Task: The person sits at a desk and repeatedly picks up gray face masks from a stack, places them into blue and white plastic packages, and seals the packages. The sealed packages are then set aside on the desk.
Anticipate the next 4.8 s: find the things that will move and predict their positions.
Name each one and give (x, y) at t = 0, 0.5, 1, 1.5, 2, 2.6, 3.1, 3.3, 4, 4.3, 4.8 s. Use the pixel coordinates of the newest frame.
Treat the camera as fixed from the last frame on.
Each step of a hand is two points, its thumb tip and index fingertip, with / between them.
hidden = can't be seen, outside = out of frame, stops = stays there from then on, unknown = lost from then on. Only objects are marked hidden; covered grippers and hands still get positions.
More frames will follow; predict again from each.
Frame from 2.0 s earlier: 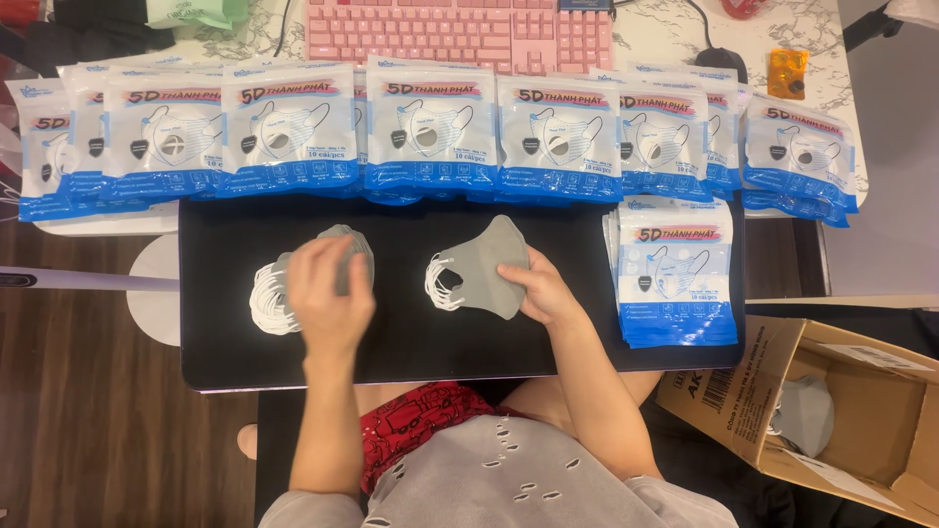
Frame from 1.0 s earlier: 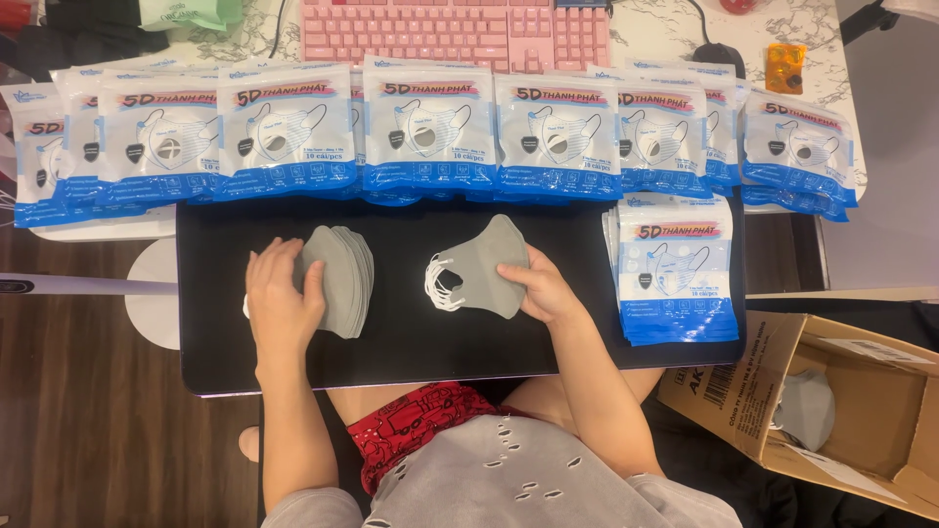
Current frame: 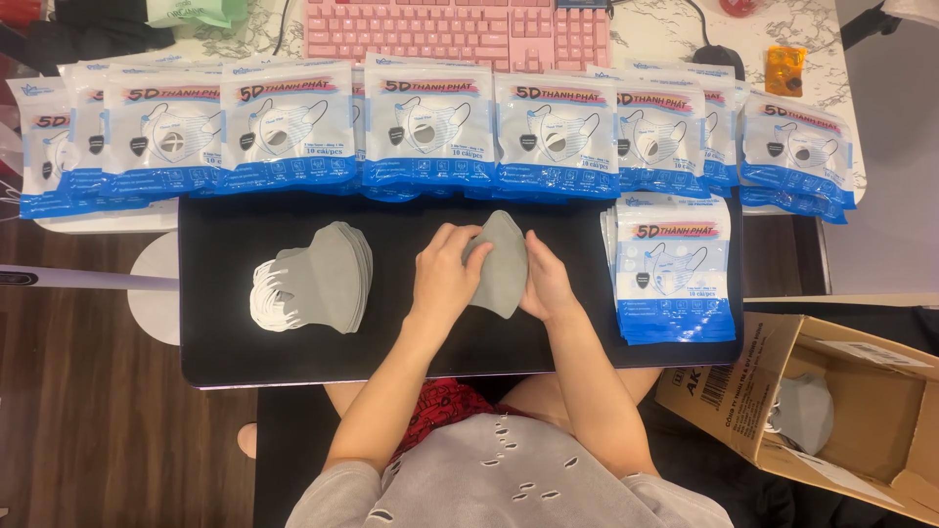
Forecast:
gray face mask: (320, 279) (320, 279) (320, 279) (321, 273) (318, 270) (381, 268) (494, 265) hidden hidden hidden hidden
left hand: (487, 244)/(479, 233) (488, 241)/(479, 230) (399, 251)/(397, 246) (330, 255)/(320, 237) (323, 251)/(299, 242) (366, 253)/(362, 244) (481, 238)/(477, 230) (480, 237)/(476, 230) (507, 239)/(507, 208) (534, 237)/(511, 219) (428, 242)/(414, 211)
right hand: (526, 233)/(493, 229) (492, 266)/(487, 243) (493, 266)/(489, 242) (490, 266)/(487, 242) (493, 267)/(488, 243) (495, 266)/(489, 243) (509, 250)/(491, 241) (506, 255)/(486, 238) (490, 266)/(488, 247) stops

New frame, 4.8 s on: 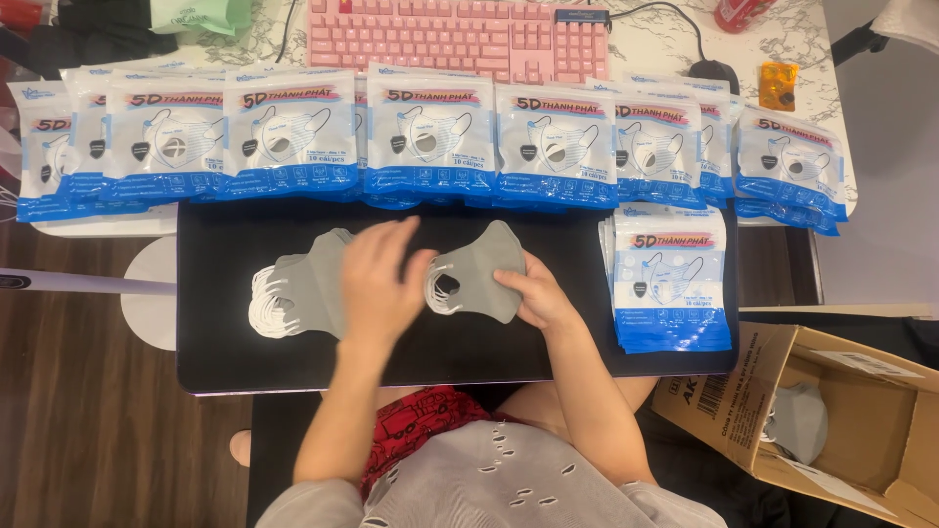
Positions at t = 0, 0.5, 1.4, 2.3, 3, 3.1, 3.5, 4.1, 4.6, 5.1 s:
bunch of gray face masks: (483, 273) (482, 273) (481, 271) (482, 271) (495, 277) (496, 278) (493, 273) (482, 263) (477, 270) (468, 247)
gray face mask: (315, 286) (322, 281) (323, 282) (313, 284) (495, 275) (495, 276) hidden hidden hidden hidden
blue and white plastic package: (671, 282) (671, 282) (671, 282) (671, 282) (671, 282) (671, 282) (671, 282) (671, 282) (670, 286) (538, 309)
left hand: (430, 250)/(416, 220) (310, 264)/(313, 242) (312, 261)/(310, 248) (305, 261)/(301, 263) (484, 257)/(484, 243) (481, 256)/(482, 241) (478, 250)/(476, 237) (586, 281)/(584, 261) (634, 289)/(621, 269) (522, 274)/(540, 263)

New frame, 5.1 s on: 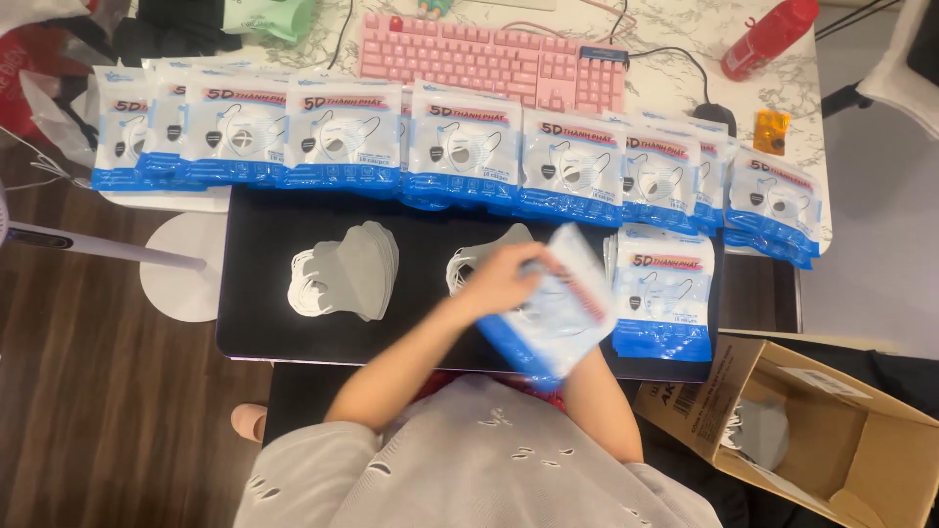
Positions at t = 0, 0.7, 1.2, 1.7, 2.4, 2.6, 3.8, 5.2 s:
bunch of gray face masks: (491, 249) (518, 298) (515, 312) (517, 309) (503, 312) (513, 315) hidden hidden
blue and white plastic package: (550, 308) (453, 303) (443, 295) (434, 301) (444, 286) (461, 282) (496, 289) (497, 307)
left hand: (539, 277)/(556, 270) (513, 315)/(498, 293) (482, 314)/(485, 308) (476, 310)/(479, 307) (491, 325)/(486, 308) (484, 319)/(507, 278) (519, 351)/(513, 352) (545, 386)/(540, 337)
right hand: (514, 273)/(513, 256) (501, 306)/(499, 291) (509, 316)/(509, 311) (519, 318)/(516, 311) (498, 317)/(500, 308) (498, 319)/(508, 310) (504, 311)/(508, 306) (518, 319)/(520, 327)

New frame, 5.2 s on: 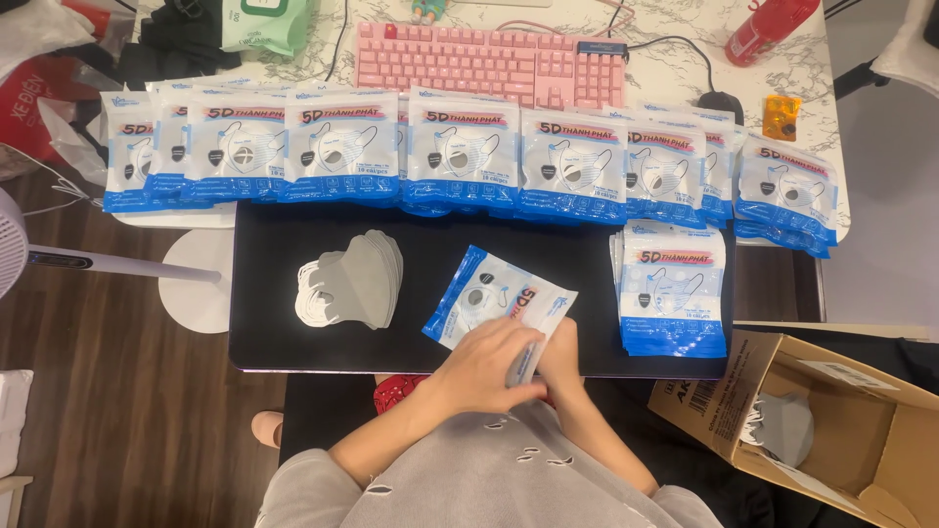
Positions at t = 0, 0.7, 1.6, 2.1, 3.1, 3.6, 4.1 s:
left hand: (549, 389)/(542, 340) (478, 312)/(474, 299) (462, 298)/(464, 302) (472, 304)/(474, 309) (490, 312)/(492, 317) (492, 316)/(493, 320) (480, 337)/(471, 309)
right hand: (521, 321)/(524, 330) (550, 313)/(540, 303) (557, 307)/(560, 289) (538, 305)/(544, 312) (503, 316)/(511, 319) (496, 316)/(500, 322) (580, 289)/(574, 286)

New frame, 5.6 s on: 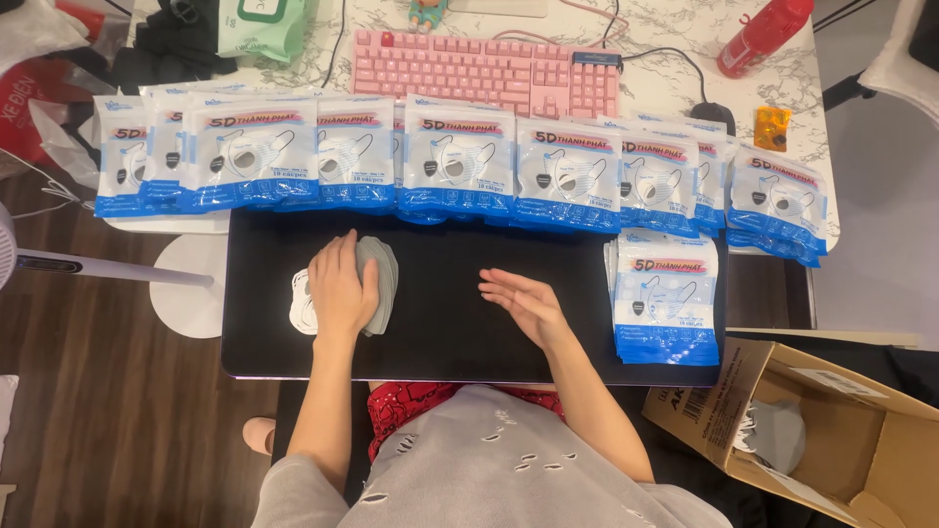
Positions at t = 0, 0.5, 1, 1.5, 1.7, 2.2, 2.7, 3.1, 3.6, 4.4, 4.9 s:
gray face mask: (361, 283) (359, 285) (356, 289) (377, 304) (451, 329) (498, 316) (499, 313) (496, 308) (492, 309) stops
left hand: (372, 258)/(354, 235) (365, 261)/(344, 249) (345, 263)/(340, 259) (372, 276)/(373, 271) (459, 290)/(456, 279) (504, 287)/(493, 280) (347, 259)/(343, 248) (351, 263)/(344, 249) (350, 267)/(343, 256) (350, 262)/(337, 265) (348, 271)/(340, 268)
right hand: (514, 294)/(491, 271) (518, 295)/(487, 266) (517, 296)/(487, 270) (515, 291)/(474, 277) (527, 280)/(477, 276) (509, 297)/(496, 281) (518, 284)/(486, 268) (518, 285)/(486, 268) (508, 291)/(485, 278) stops

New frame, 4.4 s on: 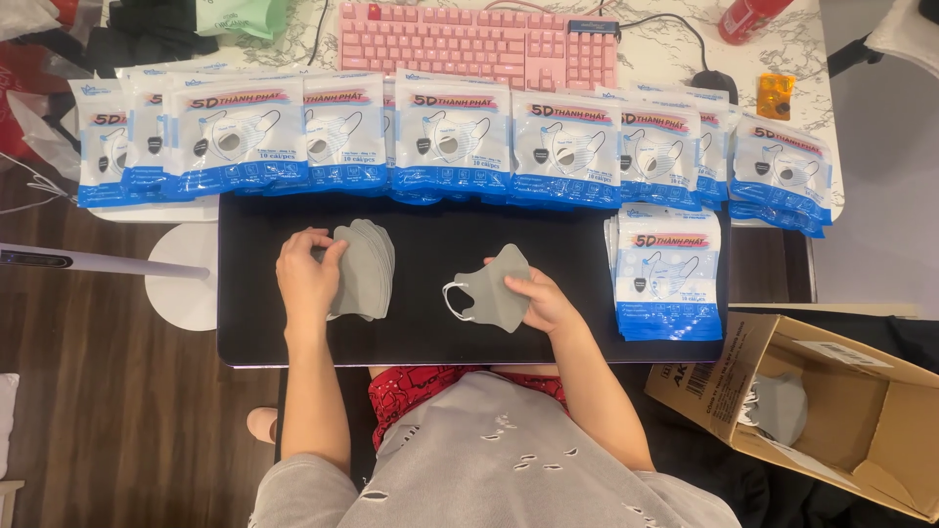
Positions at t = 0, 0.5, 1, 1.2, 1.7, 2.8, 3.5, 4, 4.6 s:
gray face mask: (343, 271) (340, 279) (495, 283) (497, 285) (496, 288) (494, 288) (494, 289) (493, 286) hidden
gray face mask: hidden hidden (345, 270) (345, 270) (345, 270) (354, 267) (347, 270) (396, 278) (499, 286)
left hand: (344, 243)/(331, 247) (341, 251)/(332, 248) (498, 262)/(490, 252) (502, 264)/(490, 253) (495, 258)/(493, 259) (358, 253)/(344, 230) (339, 253)/(331, 241) (392, 261)/(386, 251) (496, 264)/(493, 251)

